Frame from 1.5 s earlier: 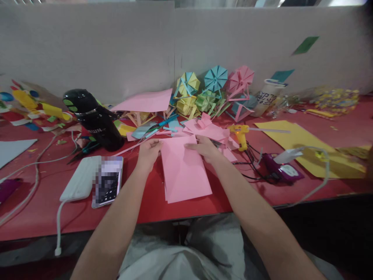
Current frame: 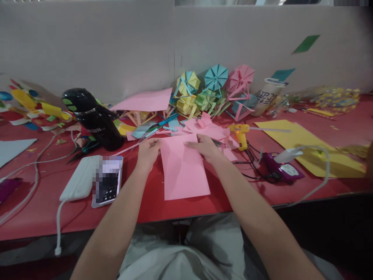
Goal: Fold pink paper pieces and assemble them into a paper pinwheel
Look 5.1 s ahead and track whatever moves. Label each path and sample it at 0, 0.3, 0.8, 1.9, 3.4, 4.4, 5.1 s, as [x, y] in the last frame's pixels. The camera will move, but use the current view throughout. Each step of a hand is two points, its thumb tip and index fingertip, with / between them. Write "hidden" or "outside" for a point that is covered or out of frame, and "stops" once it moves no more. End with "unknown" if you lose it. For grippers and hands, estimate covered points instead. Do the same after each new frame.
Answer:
pink paper sheet: [184, 166] [183, 166] [179, 164] [180, 164] [174, 153] [180, 147] [181, 158]
left hand: [165, 140]/[164, 141] [164, 140]/[163, 141] [159, 139]/[160, 140] [159, 139]/[160, 139] [147, 135]/[148, 134] unknown
right hand: [184, 144]/[185, 140] [184, 142]/[186, 140] [189, 134]/[189, 137] [187, 134]/[188, 140] [184, 144]/[194, 151] [194, 142]/[195, 145] [194, 145]/[195, 147]

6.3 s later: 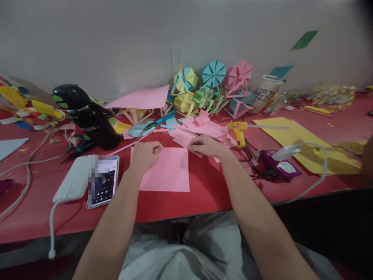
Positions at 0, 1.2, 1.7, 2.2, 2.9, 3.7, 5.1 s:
pink paper sheet: [164, 169] [169, 168] [174, 163] [180, 158] [177, 148] [171, 167] [169, 168]
left hand: [156, 149]/[161, 152] [166, 148]/[167, 149] [158, 148]/[158, 149] [150, 145]/[150, 146] [151, 139]/[150, 130] [165, 148]/[168, 148] [163, 147]/[167, 149]
right hand: [190, 149]/[190, 152] [183, 145]/[181, 149] [191, 140]/[187, 141] [197, 137]/[193, 138] [196, 136]/[195, 136] [187, 147]/[184, 148] [179, 149]/[177, 149]

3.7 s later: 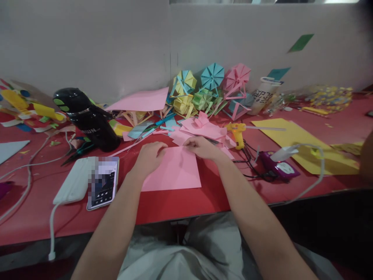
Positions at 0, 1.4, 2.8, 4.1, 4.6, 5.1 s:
pink paper sheet: [171, 168] [168, 170] [167, 145] [181, 161] [179, 165] [177, 165]
left hand: [165, 149]/[168, 149] [163, 149]/[167, 151] [157, 133]/[157, 134] [150, 151]/[147, 138] [172, 159]/[175, 149] [164, 155]/[166, 148]
right hand: [186, 148]/[184, 150] [178, 151]/[177, 150] [180, 139]/[177, 137] [202, 142]/[200, 139] [196, 147]/[195, 144] [196, 145]/[195, 145]

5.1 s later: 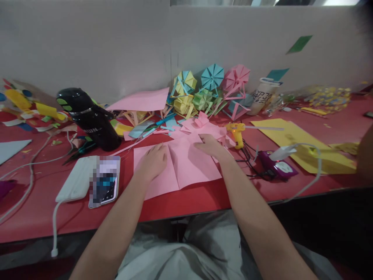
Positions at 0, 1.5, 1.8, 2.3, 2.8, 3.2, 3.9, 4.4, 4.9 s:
pink paper sheet: [177, 164] [172, 165] [172, 165] [173, 160] [172, 160] [172, 158] [172, 156] [174, 154] [176, 152]
left hand: [164, 154]/[167, 147] [165, 150]/[166, 142] [165, 150]/[166, 142] [163, 148]/[163, 141] [163, 148]/[164, 139] [162, 146]/[164, 140] [162, 148]/[163, 141] [162, 147]/[165, 142] [161, 148]/[161, 141]
right hand: [196, 145]/[195, 145] [194, 143]/[198, 149] [195, 144]/[199, 148] [195, 138]/[200, 143] [197, 142]/[197, 147] [192, 140]/[200, 147] [196, 145]/[197, 150] [191, 140]/[201, 147] [191, 146]/[202, 148]

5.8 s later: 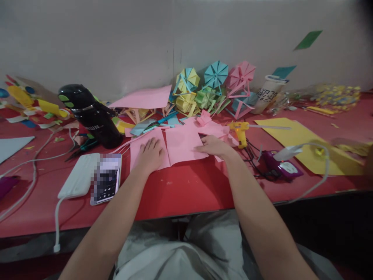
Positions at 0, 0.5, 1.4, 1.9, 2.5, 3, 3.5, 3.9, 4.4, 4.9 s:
pink paper sheet: [184, 144] [189, 144] [181, 153] [169, 153] [173, 142] [175, 149] stops
pink paper half sheet: [149, 151] [149, 152] [151, 161] stops
left hand: [161, 149]/[160, 140] [162, 149]/[161, 140] [166, 142]/[168, 139] [163, 142]/[159, 138] [166, 137]/[159, 132] [164, 135]/[158, 132] [168, 136]/[160, 134] [169, 136]/[160, 134] [162, 135]/[155, 131] [162, 134]/[153, 132]
right hand: [193, 150]/[197, 150] [198, 152]/[199, 150] [187, 143]/[182, 140] [179, 178]/[167, 147] [176, 147]/[178, 144] [179, 144]/[179, 139] [177, 139]/[178, 137] [178, 139]/[177, 134] stops

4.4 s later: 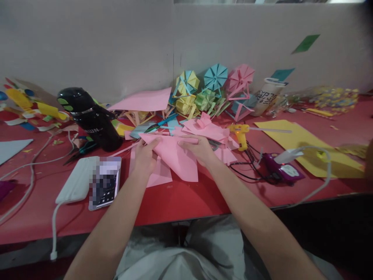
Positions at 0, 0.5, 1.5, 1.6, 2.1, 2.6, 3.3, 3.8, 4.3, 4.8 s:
left hand: [162, 138]/[155, 135] [162, 137]/[153, 135] [161, 137]/[153, 134] [161, 137]/[152, 134] [161, 137]/[152, 134] [161, 137]/[152, 134] [148, 131]/[143, 132] [145, 131]/[142, 131] [145, 132]/[142, 131] [142, 131]/[139, 133]

